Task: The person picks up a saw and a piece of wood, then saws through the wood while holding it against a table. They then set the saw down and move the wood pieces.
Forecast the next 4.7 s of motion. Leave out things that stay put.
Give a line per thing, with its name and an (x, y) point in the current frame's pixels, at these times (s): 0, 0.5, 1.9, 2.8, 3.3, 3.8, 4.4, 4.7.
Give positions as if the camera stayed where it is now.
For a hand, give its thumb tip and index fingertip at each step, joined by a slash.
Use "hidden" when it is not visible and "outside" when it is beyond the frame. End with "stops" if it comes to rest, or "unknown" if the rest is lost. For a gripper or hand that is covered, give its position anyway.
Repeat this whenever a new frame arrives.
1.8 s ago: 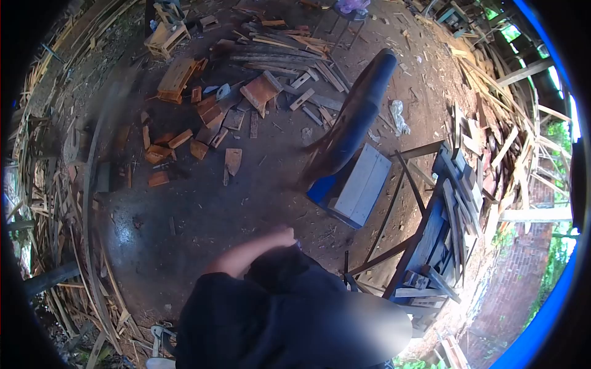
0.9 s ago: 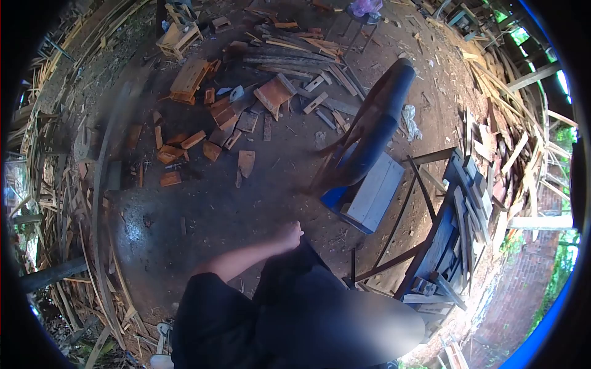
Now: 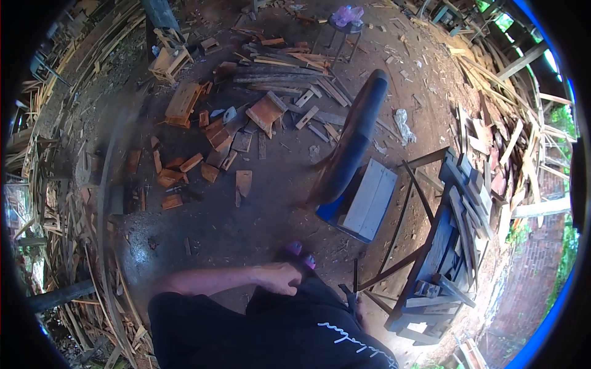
small hacksaw with blue handle: (356, 281) (359, 282) (416, 294) (460, 241) (468, 246) (462, 249) (461, 255) (462, 259)
left hand: (295, 292)/(293, 285) (307, 282)/(305, 285) (402, 274)/(400, 261) (438, 208)/(432, 206) (428, 238)/(421, 238) (438, 233)/(436, 234) (450, 206)/(450, 207) (464, 218)/(468, 218)
right hand: (350, 297)/(351, 298) (353, 297)/(354, 299) (405, 306)/(404, 305) (455, 249)/(452, 250) (462, 247)/(459, 247) (452, 247)/(449, 246) (452, 252)/(448, 250) (451, 253)/(448, 251)

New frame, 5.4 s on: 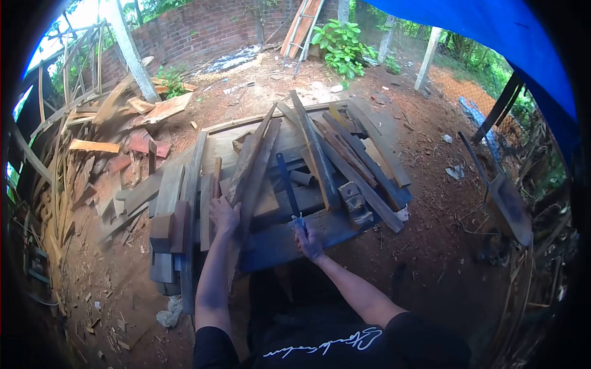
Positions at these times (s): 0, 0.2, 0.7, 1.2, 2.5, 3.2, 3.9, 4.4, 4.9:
small hacksaw with blue handle: (290, 194) (291, 193) (284, 199) (247, 218) (255, 234) (300, 251) (338, 239) (282, 241) (280, 241)
rough tapered plank with pale patches: (250, 155) (247, 167) (252, 186) (257, 185) (255, 188) (263, 172) (292, 191) stops
long dark wooden plank: (256, 180) (256, 180) (256, 180) (256, 180) (256, 180) (256, 180) (250, 201) (229, 230) (221, 253)
left hand: (239, 206)/(223, 199) (233, 223)/(219, 215) (235, 238)/(222, 228) (228, 222)/(222, 223) (222, 222)/(216, 225) (261, 224)/(241, 218) (285, 224)/(267, 210) (239, 256)/(225, 244) (229, 276)/(223, 262)
right hand: (297, 225)/(296, 229) (298, 225)/(295, 230) (291, 226)/(291, 230) (269, 243)/(273, 242) (270, 248)/(276, 247) (314, 270)/(315, 269) (343, 267)/(341, 270) (301, 266)/(299, 268) (295, 269)/(290, 263)

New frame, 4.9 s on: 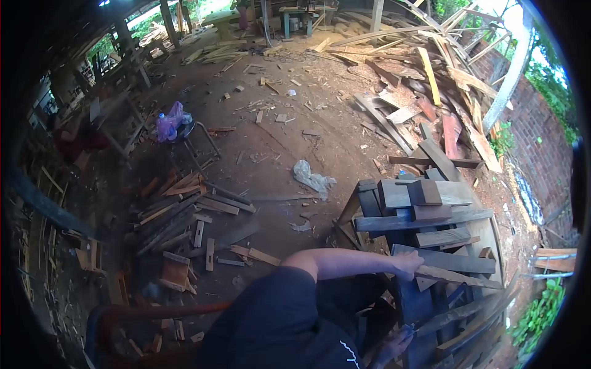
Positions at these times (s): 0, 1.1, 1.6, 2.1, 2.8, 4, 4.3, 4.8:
small hacksaw with blue handle: (432, 318) (429, 327) (424, 346) (421, 348) (451, 299) (454, 268) (443, 280) (452, 267)
long dark wooden plank: (439, 274) (450, 262) (449, 261) (441, 268) (439, 265) (438, 268) stops
left hand: (406, 275)/(415, 267) (416, 269)/(421, 247) (439, 273)/(445, 252) (433, 280)/(443, 262) (436, 274)/(447, 261) (450, 257)/(443, 256) stops
right hand: (405, 333)/(408, 326) (404, 342)/(399, 341) (401, 356)/(395, 355) (398, 359)/(394, 357) (428, 315)/(424, 315) (436, 291)/(437, 295) (428, 300)/(428, 303) (435, 291)/(437, 295)

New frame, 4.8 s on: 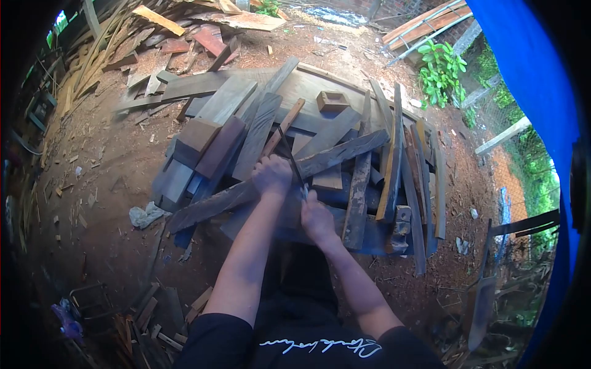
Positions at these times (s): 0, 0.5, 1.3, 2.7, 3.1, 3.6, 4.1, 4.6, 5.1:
small hacksaw with blue handle: (293, 164) (288, 152) (289, 154) (295, 170) (296, 170) (301, 185) (306, 187) (288, 151) (286, 153)
long dark wooden plank: (280, 177) (276, 178) (274, 180) (270, 181) (277, 179) (283, 173) (270, 179) (257, 181) (257, 181)
right hand: (304, 201)/(310, 200) (298, 192)/(305, 190) (299, 194)/(306, 191) (304, 206)/(310, 201) (304, 201)/(310, 198) (307, 207)/(313, 203) (310, 205)/(312, 210) (300, 185)/(306, 179) (300, 191)/(306, 187)

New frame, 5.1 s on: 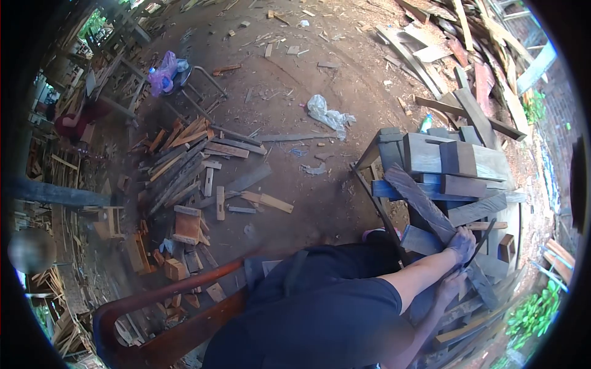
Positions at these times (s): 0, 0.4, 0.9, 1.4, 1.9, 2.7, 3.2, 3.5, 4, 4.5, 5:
small hacksaw with blue handle: (478, 247) (472, 255) (467, 265) (462, 271) (467, 264) (460, 273) (466, 267) (460, 274) (467, 267) (473, 257) (480, 249)
right hand: (455, 274)/(456, 275) (457, 273)/(456, 273) (446, 285)/(449, 285) (443, 289)/(444, 292) (446, 285)/(446, 288) (440, 291)/(443, 293) (446, 286)/(446, 289) (443, 291)/(444, 294) (447, 286)/(448, 289) (452, 280)/(453, 282) (458, 273)/(459, 275)

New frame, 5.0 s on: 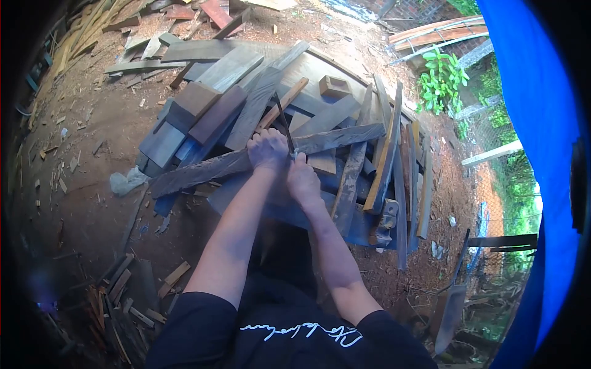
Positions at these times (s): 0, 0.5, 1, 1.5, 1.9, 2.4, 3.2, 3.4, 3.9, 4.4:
small hacksaw with blue handle: (286, 129) (287, 134) (291, 147) (293, 157) (297, 165) (339, 222) (358, 242) (356, 233) (351, 234) (286, 244)
long dark wooden plank: (269, 155) (268, 155) (267, 155) (267, 156) (269, 153) (272, 141) stops
thin orange-brown wooden stick: (284, 103) (284, 103) (284, 103) (284, 103) (284, 103) (291, 99) (324, 124) (314, 154) (281, 242) (215, 244)
left hand: (278, 133)/(273, 139) (278, 133)/(273, 139) (278, 134)/(273, 139) (279, 136)/(273, 141) (280, 135)/(274, 139) (282, 126)/(276, 117) (309, 150)/(298, 140) (298, 169)/(283, 154) (247, 217)/(238, 223) (142, 264)/(153, 238)
right hand: (293, 167)/(300, 165) (295, 171)/(302, 168) (295, 182)/(302, 182) (297, 190)/(303, 189) (301, 201)/(307, 201) (328, 256)/(331, 256) (349, 269)/(346, 270) (343, 268)/(341, 269) (334, 266)/(336, 255) (278, 248)/(269, 251)

